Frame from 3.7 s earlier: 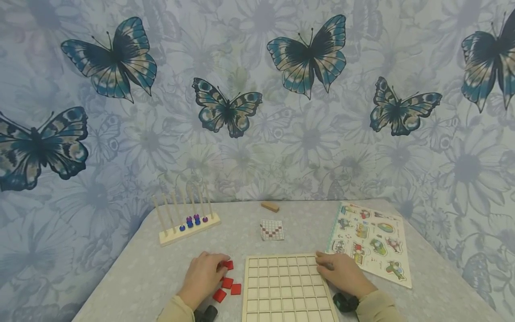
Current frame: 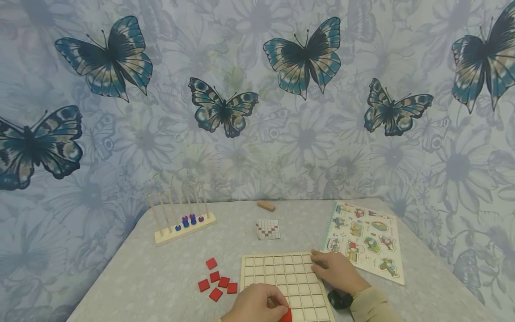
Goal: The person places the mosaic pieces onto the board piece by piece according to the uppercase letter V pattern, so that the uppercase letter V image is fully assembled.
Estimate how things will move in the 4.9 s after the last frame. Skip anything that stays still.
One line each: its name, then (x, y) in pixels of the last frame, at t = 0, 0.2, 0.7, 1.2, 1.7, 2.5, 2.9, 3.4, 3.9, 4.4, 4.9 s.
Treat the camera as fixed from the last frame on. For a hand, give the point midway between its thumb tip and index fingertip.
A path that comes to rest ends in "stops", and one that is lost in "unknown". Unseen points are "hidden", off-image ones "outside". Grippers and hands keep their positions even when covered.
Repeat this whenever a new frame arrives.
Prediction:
red square mosaic tile: (212, 263) (212, 263) (212, 263) (212, 263) (212, 263) (212, 263) (213, 263) (213, 264) (215, 263) (214, 261) (225, 262)
left hand: (281, 311) (280, 311) (280, 312) (280, 310) (270, 287) (203, 258) (204, 265) (205, 264) (205, 261) (206, 259) (217, 259)

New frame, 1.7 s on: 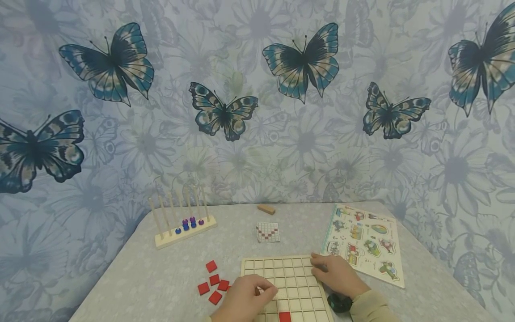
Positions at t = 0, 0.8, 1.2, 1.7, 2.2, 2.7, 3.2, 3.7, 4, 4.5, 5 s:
red square mosaic tile: (212, 267) (212, 267) (212, 266) (213, 266) (214, 265) (214, 263) (224, 264) (242, 275) (256, 287) (269, 300) (271, 306)
left hand: (270, 289) (203, 260) (204, 268) (205, 267) (205, 263) (205, 262) (217, 261) (235, 271) (250, 284) (261, 295) (262, 302)

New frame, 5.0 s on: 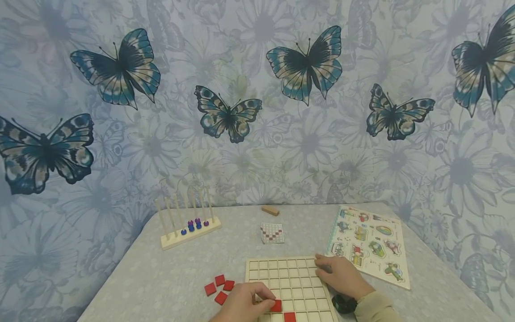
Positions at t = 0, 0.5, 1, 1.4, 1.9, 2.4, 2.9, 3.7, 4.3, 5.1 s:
left hand: (267, 302) (268, 302) (269, 304) (269, 305) (269, 305) (270, 306) (257, 282) (223, 282) (224, 285) (221, 278)

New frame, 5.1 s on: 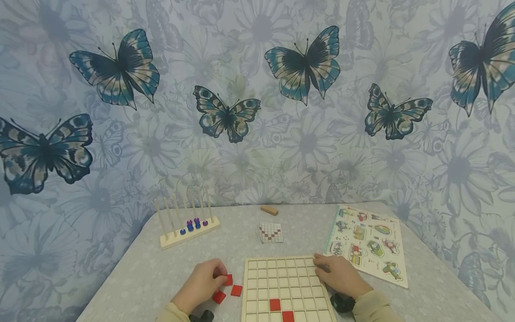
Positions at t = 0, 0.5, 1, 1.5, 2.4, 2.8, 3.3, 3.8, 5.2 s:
red square mosaic tile: (228, 280) (229, 278) (231, 277) (243, 283) (260, 291) stops
left hand: (220, 277) (220, 275) (223, 275) (236, 280) (253, 287) (255, 290) (255, 291) (256, 293) (230, 289)

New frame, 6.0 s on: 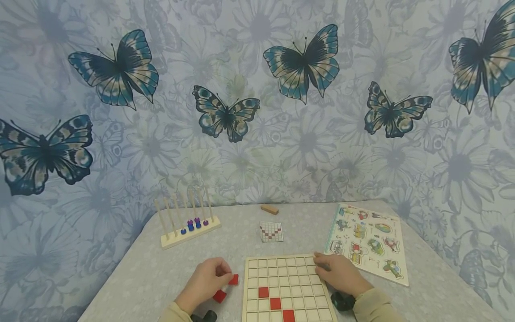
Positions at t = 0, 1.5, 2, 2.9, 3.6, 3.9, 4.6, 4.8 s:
red square mosaic tile: (233, 279) (250, 280) stops
left hand: (226, 275) (242, 275) (245, 276) (246, 279) stops

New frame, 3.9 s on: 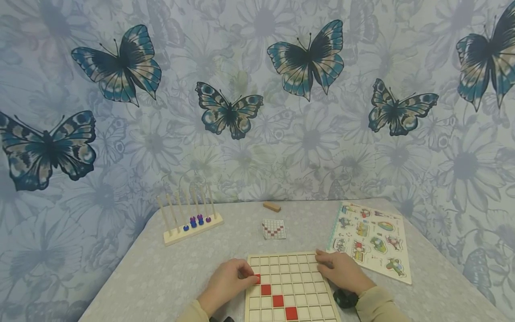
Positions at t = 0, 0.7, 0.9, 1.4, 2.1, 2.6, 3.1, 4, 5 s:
red square mosaic tile: hidden hidden hidden hidden hidden (221, 272) (222, 273) (224, 272) (232, 269)
left hand: (249, 278) (251, 277) (251, 278) (251, 278) (239, 268) (214, 269) (213, 275) (215, 273) (223, 265)

